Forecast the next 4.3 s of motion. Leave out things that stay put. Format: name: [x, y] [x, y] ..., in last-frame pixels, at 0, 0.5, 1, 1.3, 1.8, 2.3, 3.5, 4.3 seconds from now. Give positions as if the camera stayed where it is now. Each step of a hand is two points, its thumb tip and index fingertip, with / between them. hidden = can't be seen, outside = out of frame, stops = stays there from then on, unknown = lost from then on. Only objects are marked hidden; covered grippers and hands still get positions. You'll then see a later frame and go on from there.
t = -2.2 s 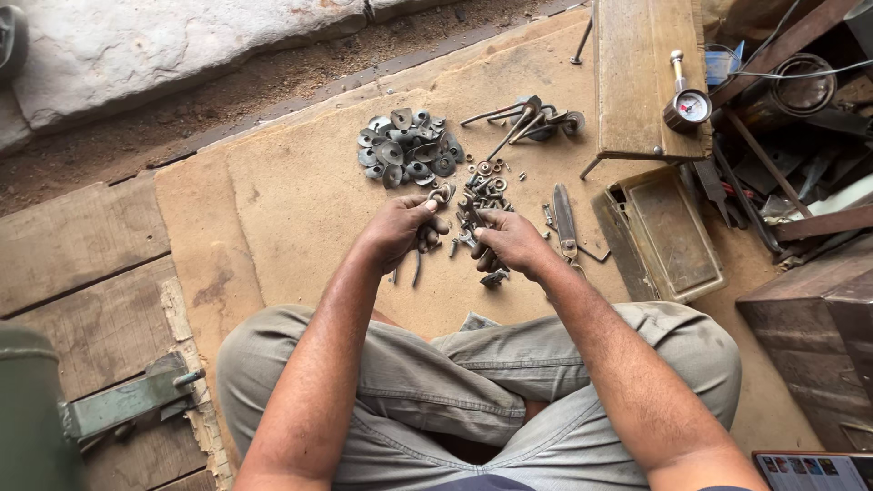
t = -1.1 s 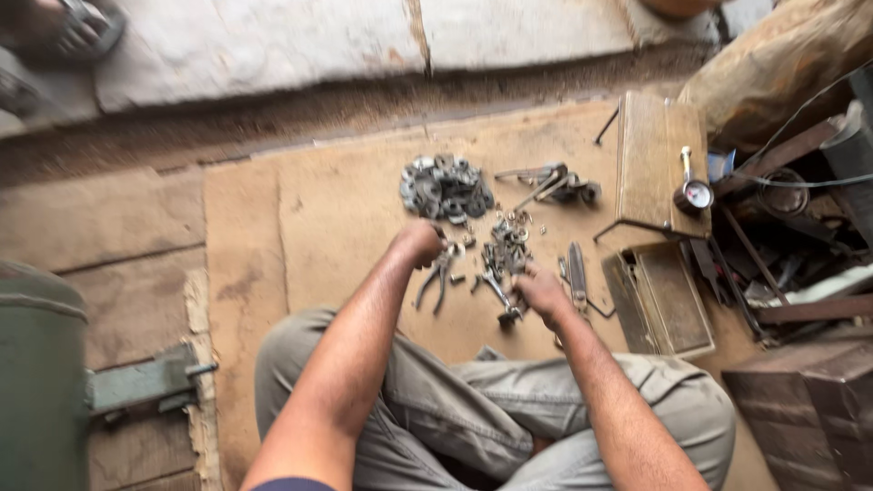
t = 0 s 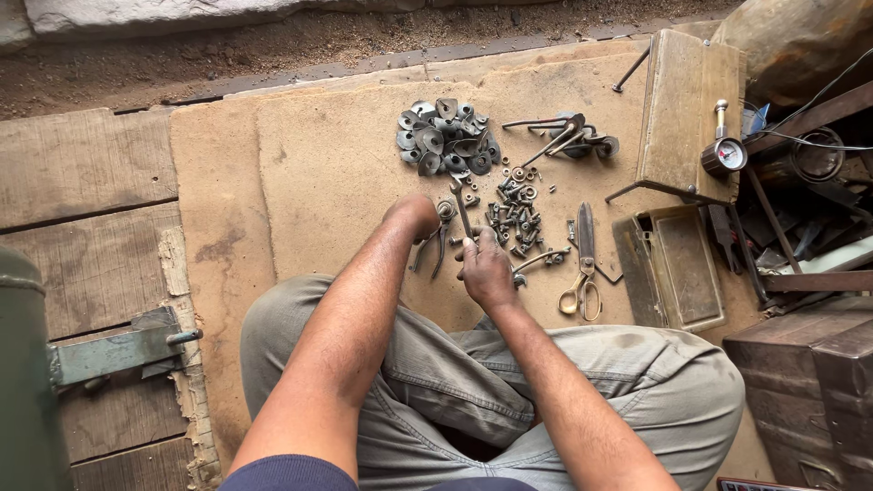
dark open-end wrench: [462, 214] [506, 178] [463, 230] [511, 191] [461, 228] [459, 225] [464, 220] [484, 196]
left hand: [423, 223]/[426, 227] [424, 212]/[428, 216] [426, 211]/[430, 216] [428, 212]/[430, 213] [431, 210]/[432, 213] [417, 203]/[417, 207] [429, 199]/[428, 201] [417, 212]/[418, 209]
right hand: [468, 240]/[471, 231] [483, 210]/[487, 204] [469, 232]/[479, 222] [484, 224]/[485, 214] [469, 245]/[477, 244] [463, 251]/[474, 253] [468, 248]/[475, 252] [485, 230]/[487, 229]

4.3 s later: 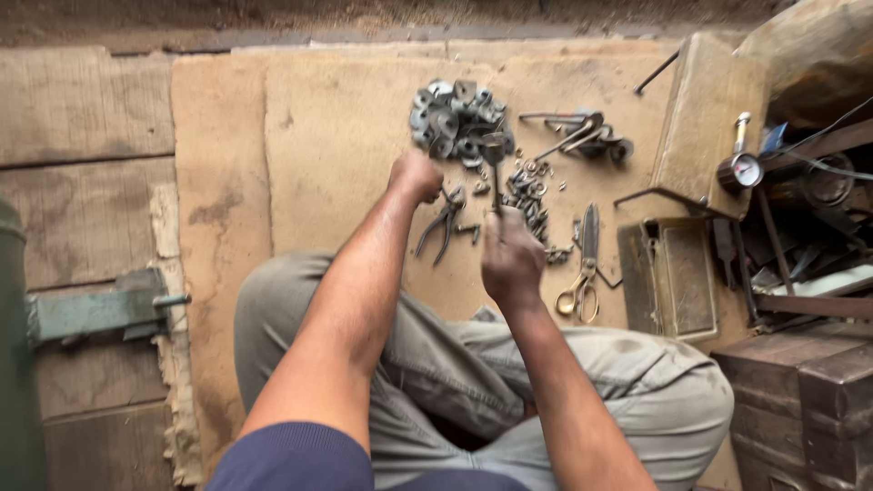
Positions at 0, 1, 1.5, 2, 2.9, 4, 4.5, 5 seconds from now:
bent metal rod with disc and nut: [449, 196] [443, 197] [442, 195] [441, 197] [441, 196] [462, 188] stops
dark open-end wrench: [496, 184] [468, 225] [495, 213] [525, 198] hidden [529, 156] [528, 157] [491, 182]
left hand: [421, 194]/[422, 191] [431, 182]/[428, 190] [425, 176]/[424, 178] [424, 178]/[419, 179] [427, 178]/[425, 174] [450, 175]/[463, 175] [454, 181]/[462, 180] [451, 182]/[458, 180]
right hand: [494, 219]/[495, 218] [482, 235]/[488, 238] [491, 231]/[493, 234] [502, 228]/[500, 230] [485, 231]/[489, 233] [513, 196]/[512, 203] [510, 196]/[507, 202] [487, 209]/[488, 219]

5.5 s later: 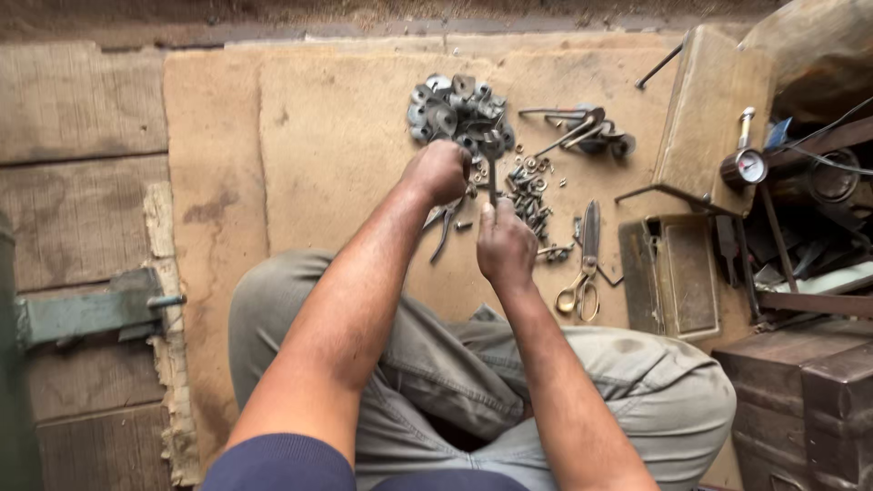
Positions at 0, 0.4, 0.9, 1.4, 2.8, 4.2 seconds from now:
bent metal rod with disc and nut: [463, 181] [459, 179] [455, 176] [466, 165] [481, 194] [505, 199]
dark open-end wrench: [492, 180] [488, 212] [503, 226] [483, 213] [490, 217] hidden
left hand: [451, 179]/[463, 178] [458, 171]/[463, 163] [451, 152]/[453, 152] [459, 149]/[456, 152] [484, 187]/[482, 207] [501, 194]/[509, 195]
right hand: [489, 208]/[494, 214] [495, 233]/[497, 248] [501, 213]/[496, 216] [487, 217]/[471, 231] [491, 207]/[490, 228] [528, 202]/[536, 228]

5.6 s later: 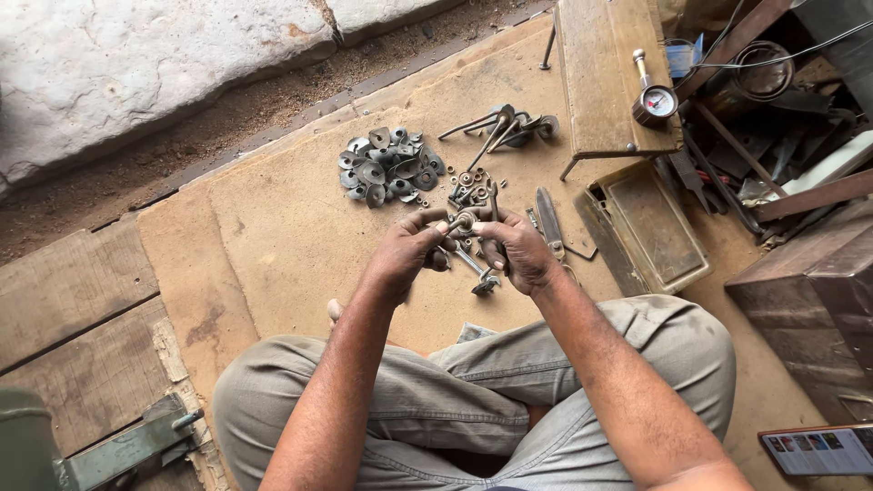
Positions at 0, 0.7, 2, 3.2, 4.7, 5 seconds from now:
bent metal rod with disc and nut: [458, 222] [455, 224] [433, 218] [425, 223] [430, 223] [434, 229]
dark open-end wrench: [494, 215] [495, 214] [490, 244] [447, 249] [456, 244] [457, 243]
left hand: [443, 224]/[449, 215] [455, 239]/[454, 219] [424, 216]/[428, 225] [415, 224]/[424, 215] [421, 220]/[431, 213] [426, 229]/[436, 221]
right hand: [480, 225]/[468, 218] [471, 228]/[467, 215] [481, 221]/[465, 217] [452, 253]/[448, 258] [453, 238]/[449, 245] [455, 241]/[455, 248]

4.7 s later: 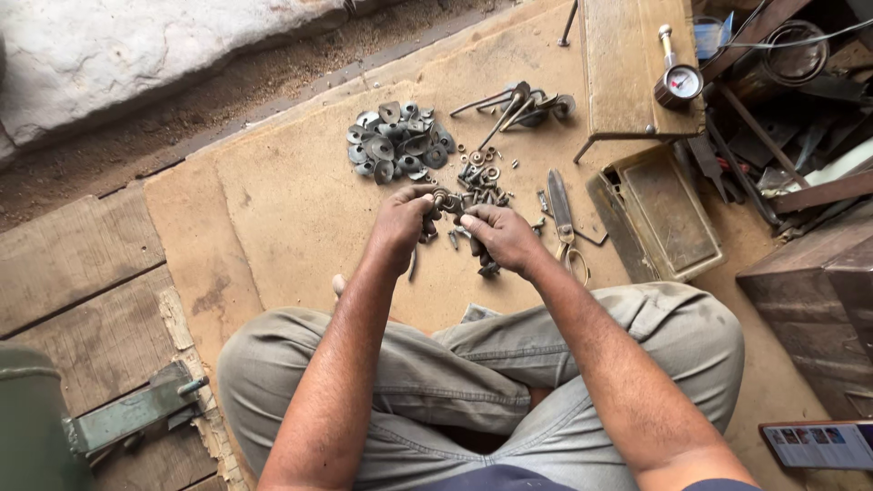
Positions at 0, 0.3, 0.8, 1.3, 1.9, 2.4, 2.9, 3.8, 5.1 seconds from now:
bent metal rod with disc and nut: [441, 202] [444, 208] [445, 226] [438, 252] [436, 246] [432, 247] [433, 248] [429, 260] [413, 252]
dark open-end wrench: [467, 225] [467, 224] [459, 232] [452, 258] [443, 258] stops
metal pliers: [415, 256] [415, 256] [415, 256] [415, 256] [415, 256] [415, 256] [415, 256] [393, 227] [388, 228]
left hand: [431, 198]/[442, 191] [436, 209]/[446, 199] [437, 233]/[439, 224] [431, 247]/[425, 246] [440, 235]/[421, 254] [434, 237]/[421, 254] [434, 238]/[420, 255] [427, 233]/[410, 247] [397, 241]/[387, 236]
right hand: [464, 220]/[459, 226] [466, 222]/[465, 229] [457, 234]/[462, 227] [455, 262]/[464, 258] [461, 274]/[465, 274] [456, 255]/[460, 251] [441, 257]/[462, 254] [455, 266]/[458, 259] [441, 258]/[455, 253]

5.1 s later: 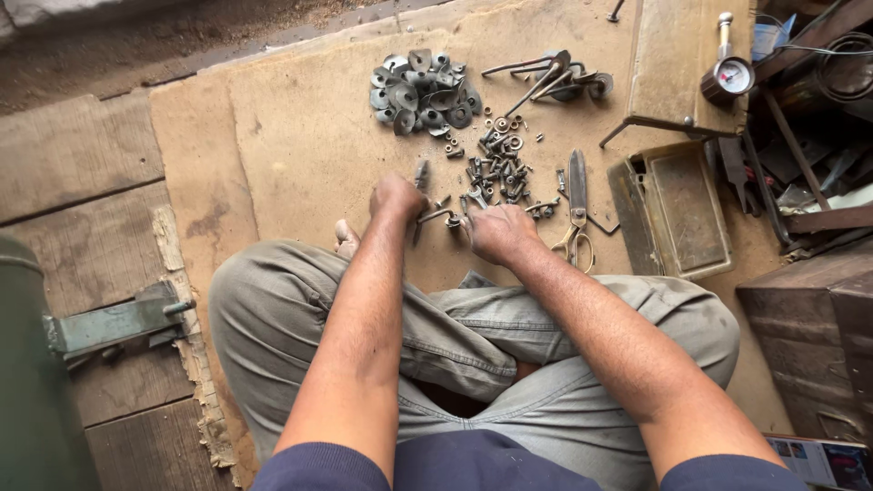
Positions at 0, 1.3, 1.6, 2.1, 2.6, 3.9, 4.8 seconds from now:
metal pliers: [419, 185] [399, 221] [400, 220] [404, 219] [406, 216] stops
left hand: [423, 202]/[413, 197] [380, 229]/[374, 225] [379, 225]/[373, 225] [383, 226]/[380, 225] [384, 220]/[381, 219] [387, 237]/[382, 238] [391, 226]/[387, 230]
right hand: [467, 223]/[480, 222] [472, 231]/[479, 237] [473, 232]/[482, 243] [471, 233]/[477, 240] [459, 228]/[476, 237] stops

